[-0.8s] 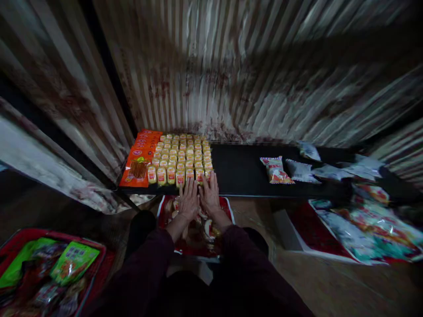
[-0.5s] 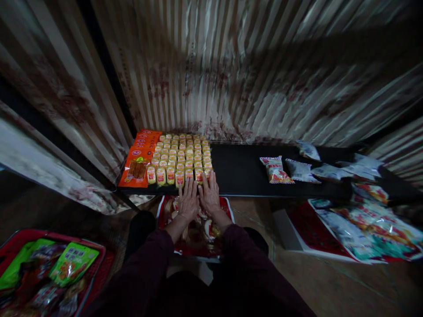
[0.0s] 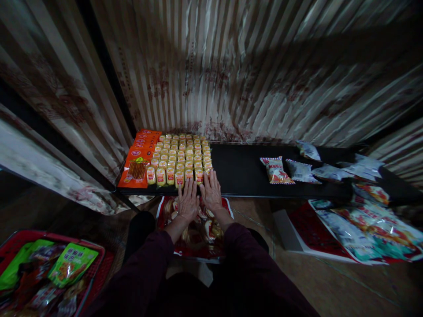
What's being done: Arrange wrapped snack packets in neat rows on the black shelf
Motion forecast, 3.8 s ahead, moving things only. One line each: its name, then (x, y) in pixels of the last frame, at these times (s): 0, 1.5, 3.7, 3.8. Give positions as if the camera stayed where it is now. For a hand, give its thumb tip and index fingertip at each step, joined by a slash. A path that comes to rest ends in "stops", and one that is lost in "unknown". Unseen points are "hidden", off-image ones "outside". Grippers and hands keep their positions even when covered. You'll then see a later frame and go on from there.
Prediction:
left hand: (197, 197)/(196, 183) (195, 197)/(196, 183) (187, 235)/(191, 223) (187, 235)/(191, 226)
right hand: (202, 185)/(205, 173) (201, 185)/(203, 172) (198, 230)/(194, 219) (198, 234)/(193, 222)

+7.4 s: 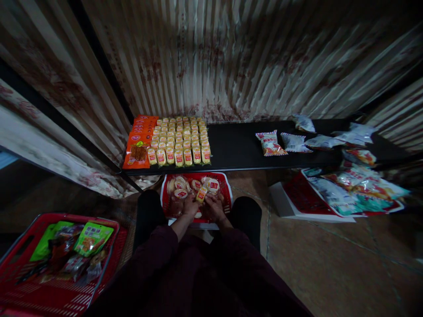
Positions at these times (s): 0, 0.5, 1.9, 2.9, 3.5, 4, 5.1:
small yellow snack packet with red label: (202, 195) (203, 193) (203, 190) (202, 188) (203, 185) (201, 184) (197, 183)
left hand: (201, 202)/(199, 197) (202, 202)/(198, 197) (200, 199)/(198, 194) (199, 197)/(198, 191) (200, 194)/(200, 190) (200, 193)/(199, 189) (199, 191)/(201, 190)

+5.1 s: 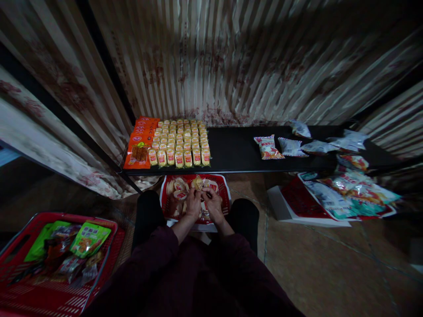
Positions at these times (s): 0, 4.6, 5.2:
small yellow snack packet with red label: (197, 184) (199, 192) (200, 193)

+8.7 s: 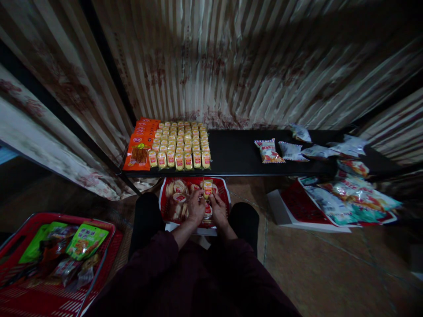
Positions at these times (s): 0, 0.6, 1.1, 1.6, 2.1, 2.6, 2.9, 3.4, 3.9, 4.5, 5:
small yellow snack packet with red label: (208, 188) (209, 184) (208, 181) (208, 177) (207, 171) (207, 167) (206, 166) stops
left hand: (201, 200)/(205, 193) (202, 196)/(207, 189) (202, 194)/(207, 186) (203, 190)/(208, 182) (204, 183)/(207, 176) (203, 180)/(206, 171) (203, 179)/(206, 171) (203, 178)/(206, 169) (204, 177)/(208, 168) (206, 175)/(206, 165) (207, 172)/(205, 163)

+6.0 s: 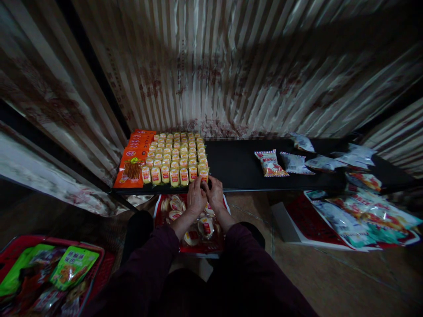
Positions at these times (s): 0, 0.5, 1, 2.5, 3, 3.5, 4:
small yellow snack packet with red label: (204, 178) (203, 178) (203, 177) (202, 170) stops
left hand: (200, 191)/(202, 177) (200, 193)/(205, 183) (202, 189)/(204, 178) (200, 183)/(203, 174) stops
right hand: (204, 182)/(206, 177) (205, 184)/(206, 177) (206, 185)/(205, 177) (211, 166)/(208, 163) (211, 159)/(208, 155) (208, 159)/(203, 155) (214, 153)/(209, 152)

